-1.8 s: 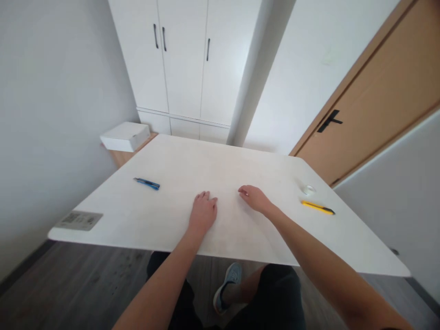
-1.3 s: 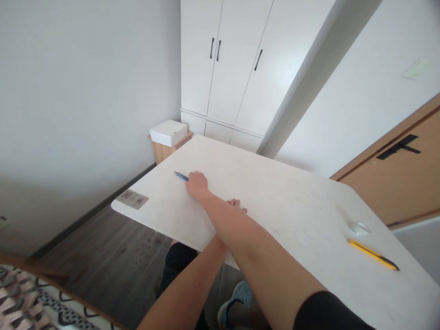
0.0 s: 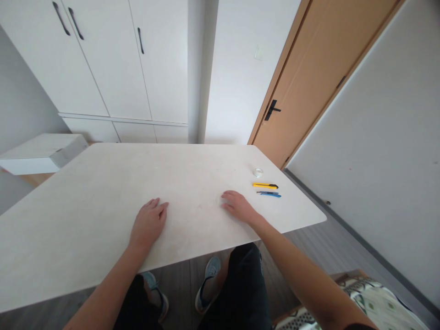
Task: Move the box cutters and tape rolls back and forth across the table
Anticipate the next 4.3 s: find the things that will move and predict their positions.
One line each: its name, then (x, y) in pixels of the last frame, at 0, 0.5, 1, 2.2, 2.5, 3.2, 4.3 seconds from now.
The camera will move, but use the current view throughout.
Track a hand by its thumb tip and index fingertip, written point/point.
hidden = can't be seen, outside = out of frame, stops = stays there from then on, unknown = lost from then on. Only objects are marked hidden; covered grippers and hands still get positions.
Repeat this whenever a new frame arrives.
blue box cutter: (269, 193) (269, 193) (269, 193) (269, 193) (269, 193) (269, 193) (264, 184)
right hand: (225, 204)/(221, 197) (197, 214)/(199, 196) stops

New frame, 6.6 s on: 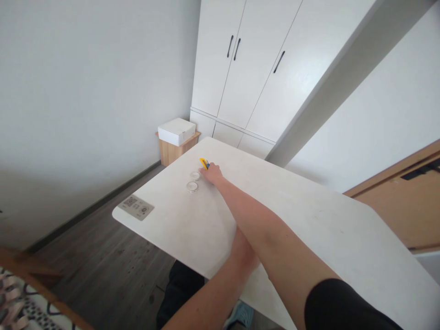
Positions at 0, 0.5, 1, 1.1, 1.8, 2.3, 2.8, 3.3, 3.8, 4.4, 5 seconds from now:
blue box cutter: (208, 165) (211, 181) (206, 193) (210, 192) stops
yellow box cutter: (204, 164) (206, 178) (210, 183) (213, 184) stops
right hand: (200, 168)/(209, 167) (210, 182)/(211, 180) (209, 197)/(209, 186) (217, 198)/(216, 189) (293, 247)/(290, 233) (319, 272)/(319, 253) (318, 273)/(319, 253) unknown

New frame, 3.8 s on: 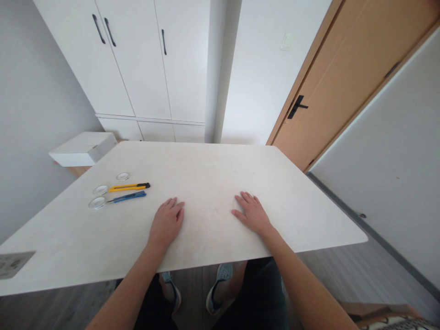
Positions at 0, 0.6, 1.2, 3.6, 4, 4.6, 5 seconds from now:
clear tape roll: (97, 203) (97, 203) (97, 203) (97, 188) (116, 168) (121, 174) (122, 176)
clear tape roll: (100, 190) (100, 190) (100, 190) (98, 192) (116, 170) (121, 177) (121, 178)

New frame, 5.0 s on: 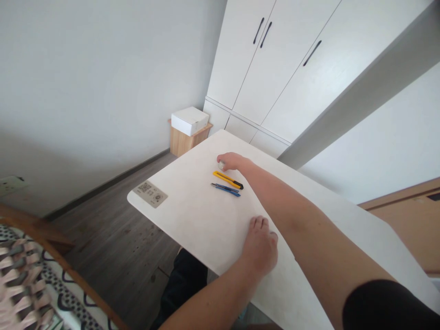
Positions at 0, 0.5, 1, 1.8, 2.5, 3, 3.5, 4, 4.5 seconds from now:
clear tape roll: (221, 164) (239, 168) (324, 245) (332, 251) (415, 287) (430, 304) (429, 303) outside outside
clear tape roll: (221, 166) (238, 170) (324, 248) (332, 254) (414, 290) (430, 307) (428, 306) outside outside
clear tape roll: (221, 168) (237, 171) (317, 247) (324, 252) (408, 290) (425, 308) (423, 306) (438, 318) (438, 318)
right hand: (224, 170)/(218, 163) (238, 174)/(233, 165) (321, 252)/(311, 236) (321, 256)/(311, 240) (403, 291)/(387, 272) (416, 309)/(400, 288) (412, 310)/(404, 283) (327, 229)/(319, 222) (232, 183)/(231, 179)

